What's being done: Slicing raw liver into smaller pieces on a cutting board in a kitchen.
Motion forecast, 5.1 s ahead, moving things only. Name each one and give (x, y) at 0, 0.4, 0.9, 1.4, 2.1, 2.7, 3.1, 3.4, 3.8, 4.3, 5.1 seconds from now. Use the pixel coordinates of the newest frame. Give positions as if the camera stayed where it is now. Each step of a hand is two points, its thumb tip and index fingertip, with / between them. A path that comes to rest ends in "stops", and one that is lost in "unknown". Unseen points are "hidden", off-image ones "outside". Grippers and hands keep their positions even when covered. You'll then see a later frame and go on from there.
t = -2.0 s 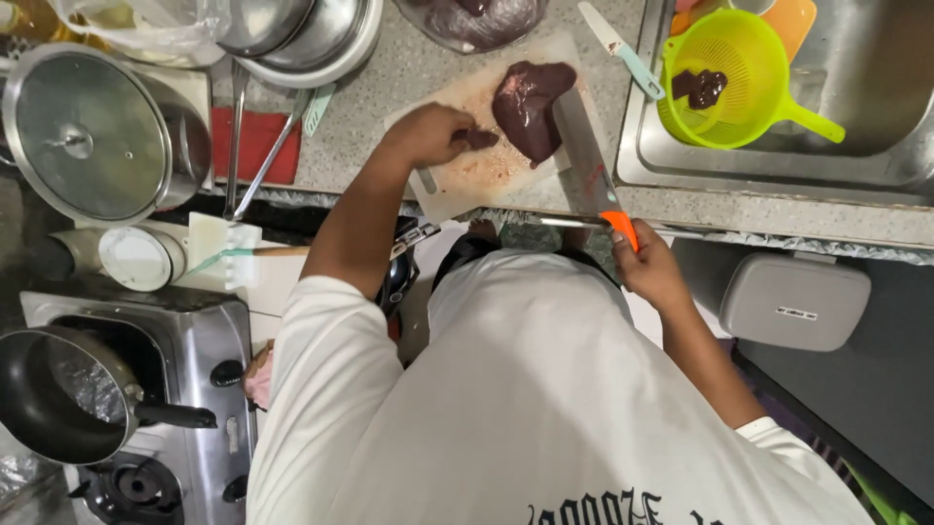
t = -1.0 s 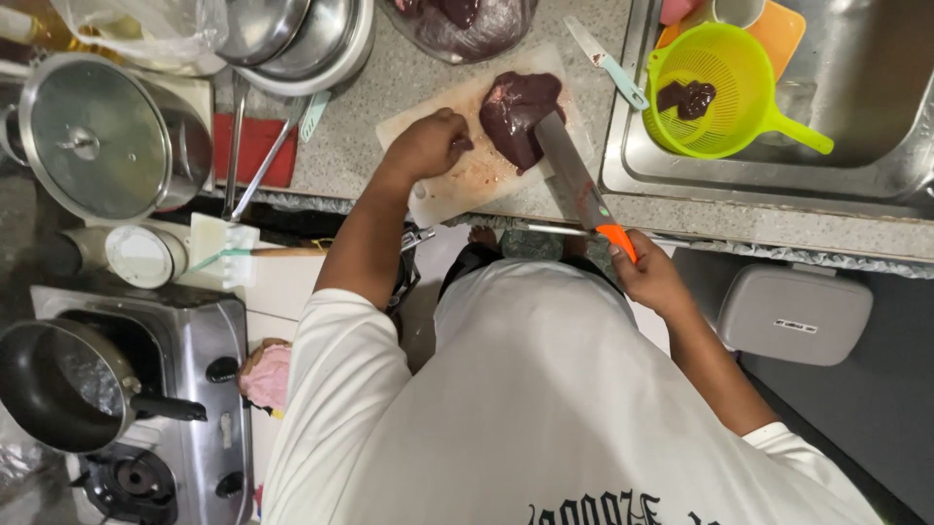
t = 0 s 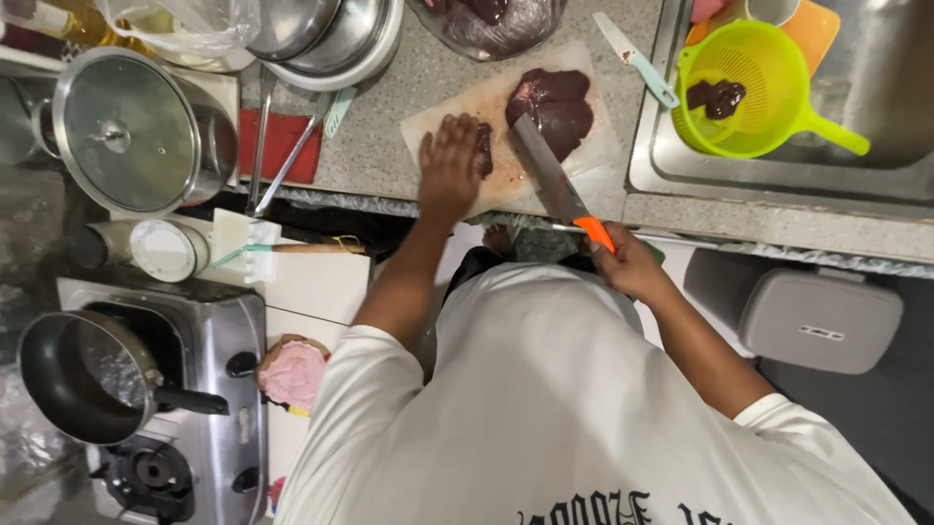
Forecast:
orange-handled cleaver: (556, 181) (520, 172) (513, 173) (514, 171) (510, 169) (503, 162) (502, 178) (499, 175) (496, 173) (498, 184) (495, 191)
right hand: (593, 244)/(589, 243) (541, 240)/(528, 233) (536, 235)/(519, 242) (534, 229)/(520, 237) (533, 230)/(524, 240) (528, 223)/(519, 244) (526, 232)/(516, 254) (519, 234)/(509, 254) (511, 225)/(508, 245) (518, 229)/(515, 249) (510, 217)/(513, 242)

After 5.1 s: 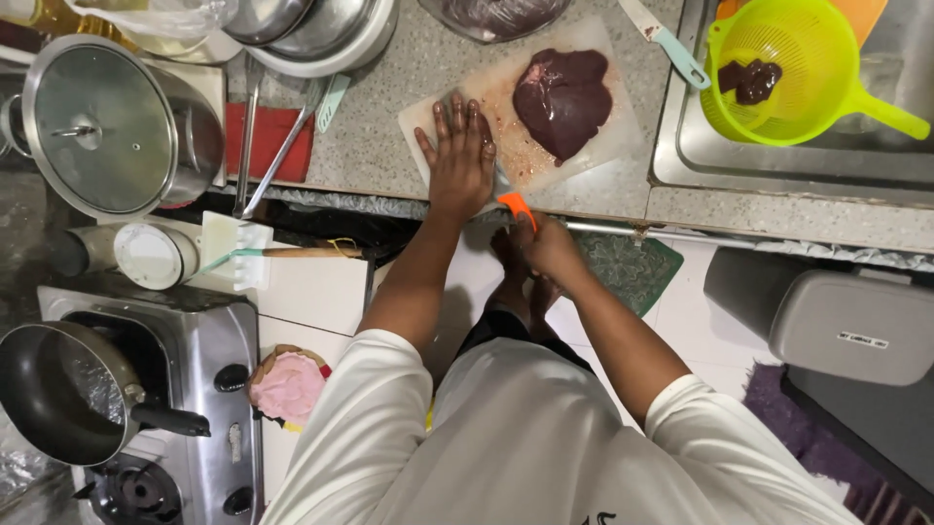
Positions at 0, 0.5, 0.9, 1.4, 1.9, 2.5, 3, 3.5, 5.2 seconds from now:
orange-handled cleaver: (504, 184) (529, 208) (531, 202) (521, 211) (543, 210) (521, 211) (477, 173) (616, 172) (874, 49)
small oblong liver piece: (486, 131) (486, 131) (486, 131) (466, 145) (471, 138) (471, 138) (471, 138) (474, 140) hidden
left hand: (489, 145)/(472, 104) (480, 111)/(451, 77) (447, 103)/(446, 70) (457, 148)/(461, 146) (436, 178)/(429, 181) (428, 200)/(428, 198) (427, 209)/(425, 208) (457, 144)/(452, 125) (560, 91)/(510, 70)
right hand: (521, 213)/(523, 240) (578, 252)/(580, 265) (585, 240)/(580, 254) (570, 248)/(580, 258) (594, 270)/(604, 263) (572, 267)/(589, 258) (522, 235)/(543, 231) (637, 259)/(647, 256) (919, 148)/(894, 164)

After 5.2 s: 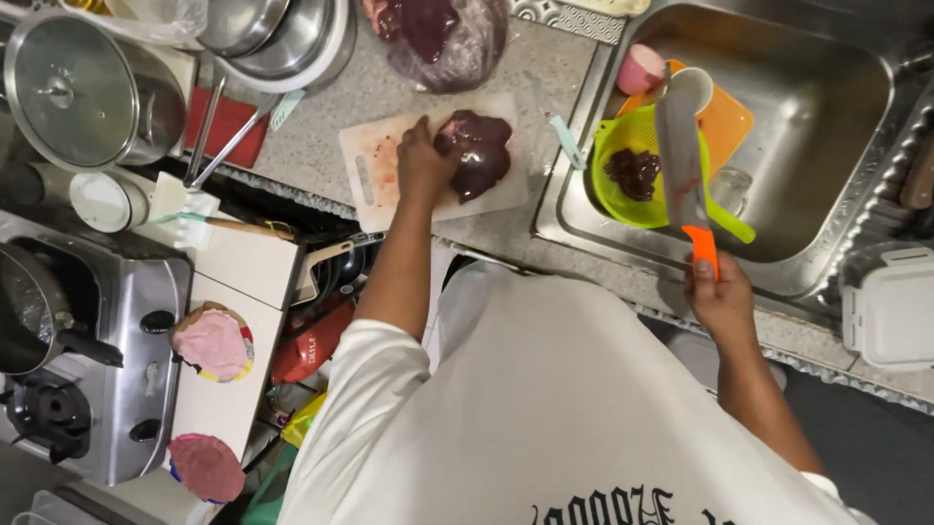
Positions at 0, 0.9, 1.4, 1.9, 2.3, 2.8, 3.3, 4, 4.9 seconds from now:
orange-handled cleaver: (686, 178) (559, 187) (536, 185) (496, 171) (473, 145) (514, 175) (606, 191) (604, 153) (551, 193)
large chunk of raw liver: (474, 152) (427, 161) (444, 163) (430, 163) (435, 157) (453, 163) (430, 156) (439, 147) (443, 165)
left hand: (466, 149)/(432, 122) (417, 157)/(418, 134) (412, 159)/(412, 128) (392, 168)/(387, 148) (401, 169)/(393, 136) (431, 152)/(429, 131) (402, 151)/(410, 135) (525, 195)/(520, 173) (431, 188)/(437, 160)
right hand: (697, 258)/(688, 265) (577, 261)/(567, 269) (564, 251)/(560, 269) (530, 242)/(530, 236) (488, 232)/(486, 223) (517, 255)/(523, 244) (609, 273)/(614, 267) (625, 238)/(619, 229) (581, 265)/(584, 255)

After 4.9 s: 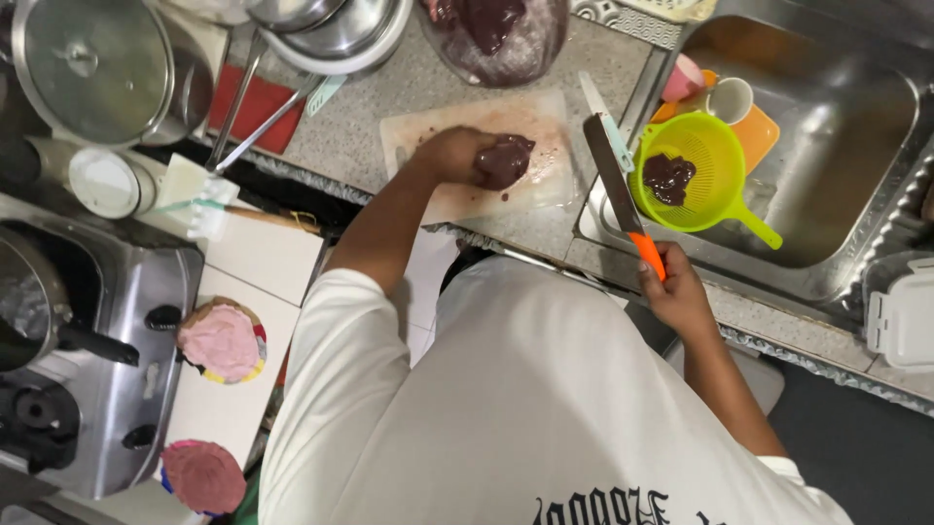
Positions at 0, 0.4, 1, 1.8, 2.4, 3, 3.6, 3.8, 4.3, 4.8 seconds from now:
orange-handled cleaver: (619, 193) (656, 201) (562, 181) (501, 173) (508, 170) (510, 171) (510, 170) (512, 168) (517, 166) (547, 157)
large chunk of raw liver: (501, 160) (521, 144) (500, 146) stops
left hand: (489, 182)/(494, 155) (525, 154)/(522, 126) (451, 190)/(444, 189) (480, 170)/(444, 133) (485, 212)/(480, 186) (487, 179)/(457, 140) (499, 174)/(479, 133) (500, 171)/(478, 135) (503, 167)/(477, 130) (511, 162)/(483, 130)
right hand: (648, 265)/(649, 256) (677, 272)/(676, 262) (593, 249)/(598, 235) (528, 233)/(538, 222) (535, 229)/(543, 216) (539, 230)/(546, 217) (541, 229)/(546, 217) (542, 229)/(548, 215) (543, 229)/(548, 214) (570, 223)/(574, 205)

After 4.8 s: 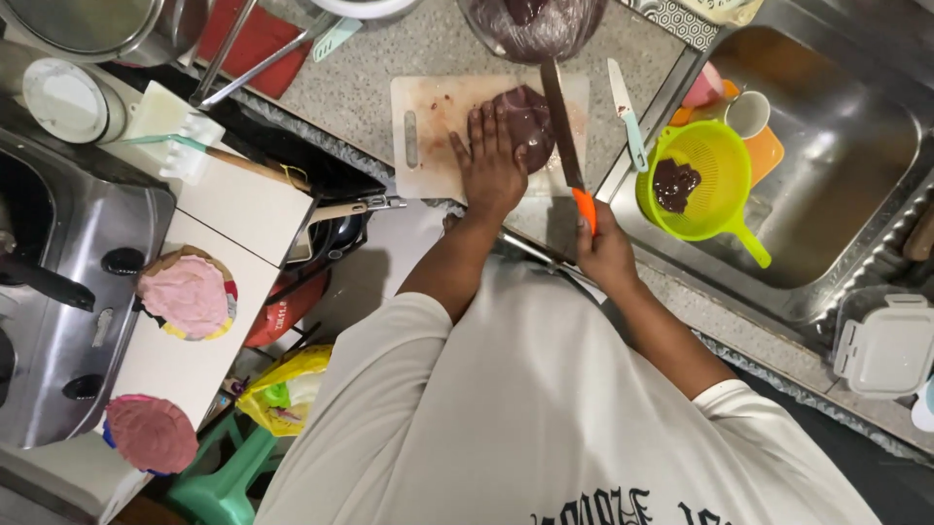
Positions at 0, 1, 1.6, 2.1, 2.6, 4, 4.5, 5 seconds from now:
orange-handled cleaver: (566, 146) (526, 154) (521, 140) (530, 158) (529, 164) (544, 204) (541, 191) (530, 176)
left hand: (523, 147)/(500, 108) (509, 146)/(493, 108) (508, 147)/(492, 109) (507, 145)/(493, 105) (508, 142)/(495, 105) (495, 136)/(485, 79) (509, 163)/(502, 116) (500, 141)/(495, 125)
right hand: (580, 218)/(586, 200) (553, 218)/(559, 206) (547, 204)/(553, 199) (548, 220)/(558, 219) (546, 226)/(556, 222) (580, 278)/(595, 276) (565, 247)/(572, 244) (550, 234)/(557, 229)

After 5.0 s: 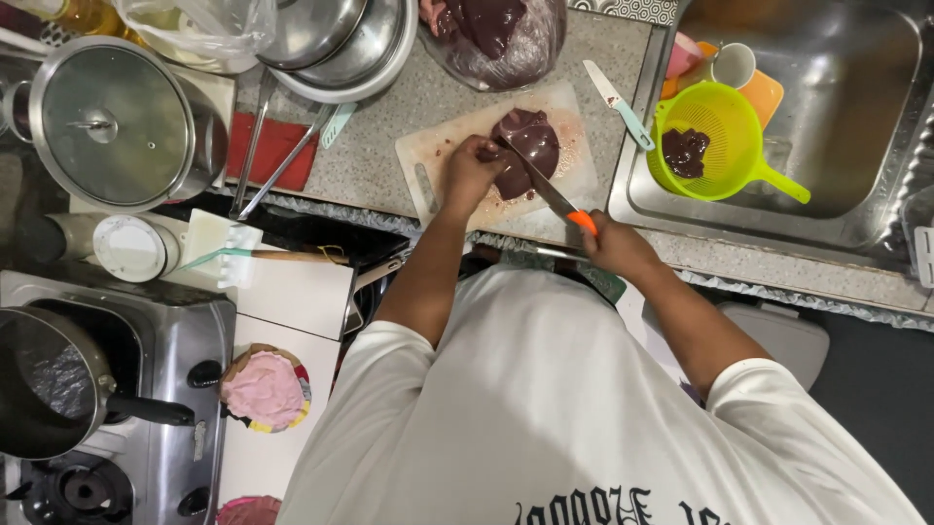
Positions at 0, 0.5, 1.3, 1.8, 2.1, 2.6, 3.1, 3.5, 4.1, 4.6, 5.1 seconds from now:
orange-handled cleaver: (546, 187) (524, 165) (566, 169) (496, 201) (498, 198) (506, 208) (470, 162) (476, 173) (562, 246) (598, 238) (600, 248)
flat liver slice: (506, 175) (489, 168) (472, 175) (450, 178) (450, 178) (450, 178) (450, 178) (450, 178) (450, 178) (499, 185) (537, 208)
left hand: (508, 164)/(499, 152) (469, 168)/(462, 159) (460, 200)/(449, 200) (460, 184)/(453, 177) (472, 181)/(465, 174) (474, 181)/(468, 175) (473, 182)/(469, 174) (474, 182)/(469, 176) (443, 132)/(437, 122) (484, 198)/(494, 177) (498, 214)/(519, 201)
right hand: (582, 234)/(587, 227) (561, 218)/(574, 213) (596, 235)/(597, 235) (530, 255)/(540, 250) (531, 253)/(542, 249) (538, 263)/(549, 257) (505, 221)/(516, 217) (505, 229)/(518, 223) (599, 297)/(612, 290) (620, 296)/(619, 294) (630, 305)/(626, 297)

